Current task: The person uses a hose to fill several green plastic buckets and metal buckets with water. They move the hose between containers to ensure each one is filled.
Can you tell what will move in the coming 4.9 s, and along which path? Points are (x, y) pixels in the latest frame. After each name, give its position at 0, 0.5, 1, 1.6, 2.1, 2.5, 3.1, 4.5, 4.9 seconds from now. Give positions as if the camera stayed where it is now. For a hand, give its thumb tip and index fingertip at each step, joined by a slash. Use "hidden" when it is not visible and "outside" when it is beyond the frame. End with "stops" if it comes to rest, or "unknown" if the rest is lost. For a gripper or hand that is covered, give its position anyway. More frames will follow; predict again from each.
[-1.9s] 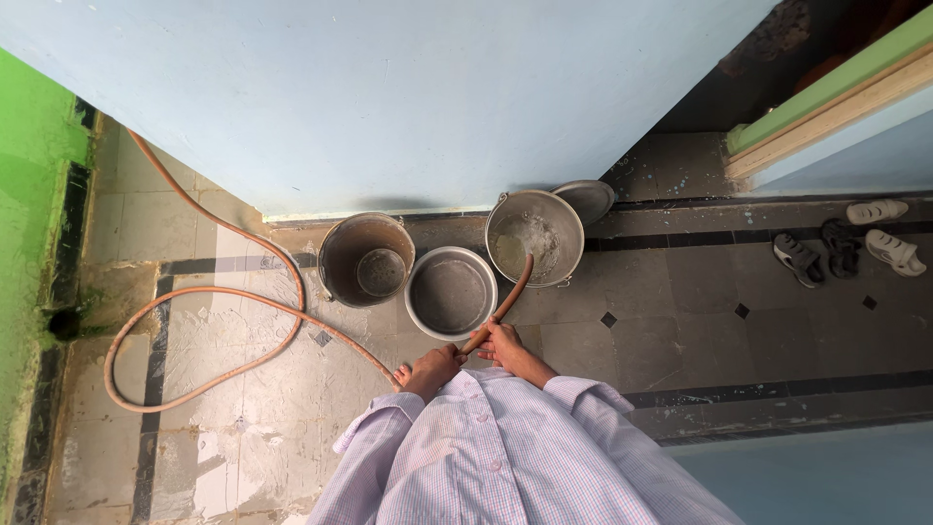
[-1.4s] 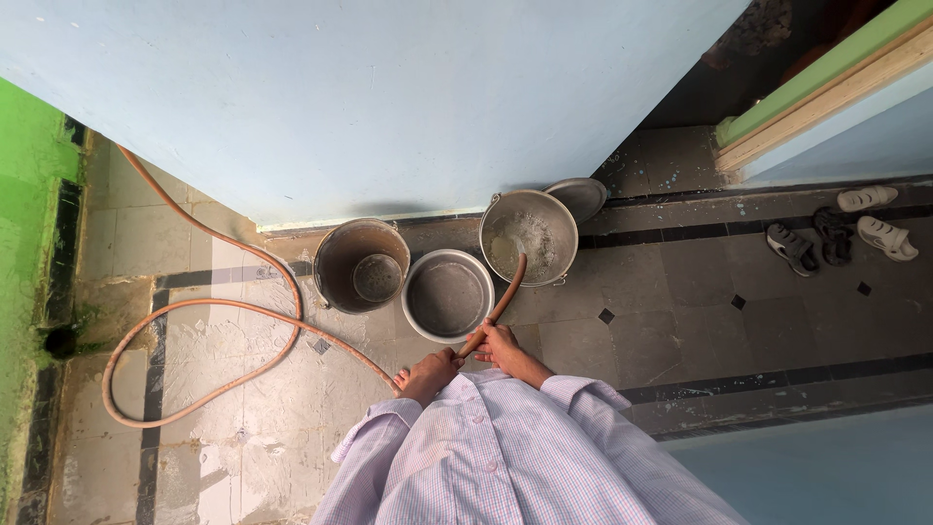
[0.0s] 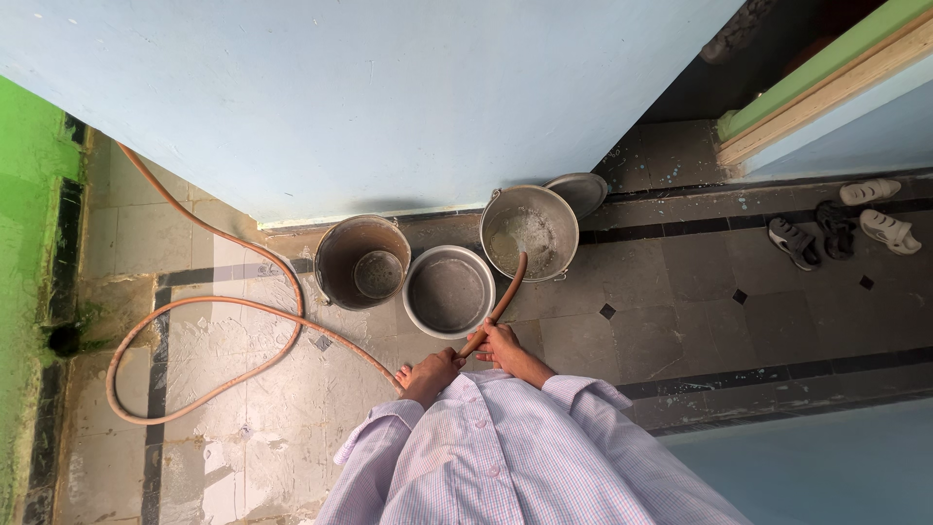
orange rubber hose: (474, 341) (476, 341) (480, 296) (494, 282) (491, 284) (496, 300) (495, 302) (494, 302) (491, 290)
left hand: (464, 359)/(455, 360) (467, 357)/(457, 358) (479, 315)/(466, 314) (484, 291)/(471, 302) (485, 292)/(474, 301) (490, 306)/(478, 315) (490, 309)/(478, 319) (489, 310)/(477, 322) (486, 297)/(476, 307)
right hand: (487, 318)/(476, 329) (488, 316)/(478, 328) (494, 273)/(488, 284) (502, 264)/(495, 277) (502, 269)/(492, 280) (506, 286)/(494, 298) (506, 287)/(494, 299) (506, 287)/(495, 297) (502, 277)/(490, 288)

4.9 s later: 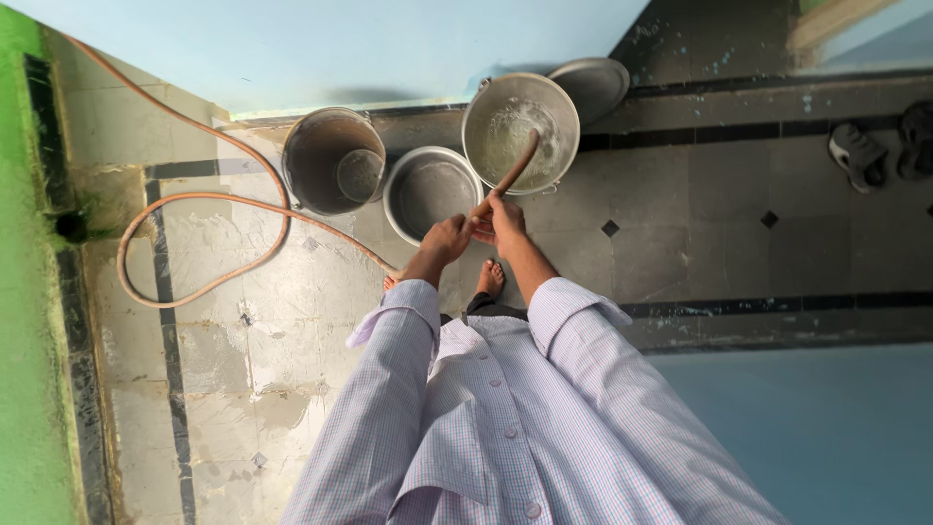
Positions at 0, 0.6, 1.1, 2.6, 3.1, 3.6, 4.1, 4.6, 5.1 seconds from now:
orange rubber hose: (483, 209) (467, 196) (414, 204) (423, 225) (421, 223) (409, 215) (406, 211) (415, 207) (419, 213)
left hand: (475, 218)/(465, 226) (460, 207)/(452, 210) (408, 222)/(406, 209) (420, 241)/(417, 233) (420, 236)/(416, 240) (404, 230)/(408, 227) (406, 226)/(405, 225) (410, 228)/(408, 228) (415, 230)/(409, 231)
right hand: (495, 194)/(482, 205) (481, 178)/(472, 191) (417, 191)/(411, 204) (416, 222)/(420, 236) (415, 218)/(420, 234) (403, 211)/(415, 225) (402, 207)/(417, 222) (415, 205)/(416, 210) (420, 206)/(429, 206)

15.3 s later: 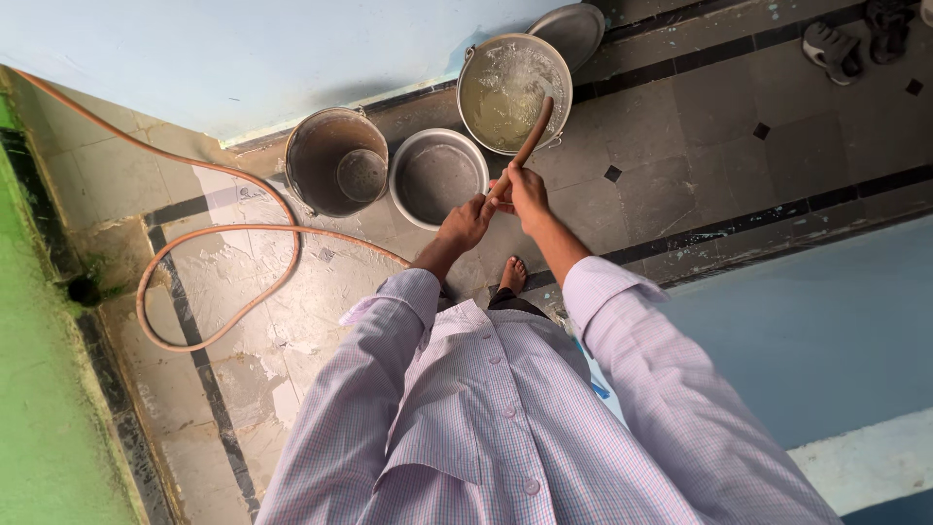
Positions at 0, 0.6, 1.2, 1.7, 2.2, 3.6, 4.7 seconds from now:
orange rubber hose: (497, 190) (485, 201) (457, 229) (452, 214) (463, 205) (472, 216) (469, 213)
left hand: (493, 202)/(484, 210) (489, 193)/(491, 214) (444, 184)/(447, 188) (458, 208)/(449, 234) (465, 205)/(450, 240) (476, 222)/(466, 245) (471, 221)/(460, 240)
right hand: (514, 164)/(502, 174) (501, 193)/(480, 203) (462, 214)/(444, 231) (496, 187)/(499, 192) (484, 165)/(477, 173) (480, 196)/(474, 202) (479, 194)/(472, 199)

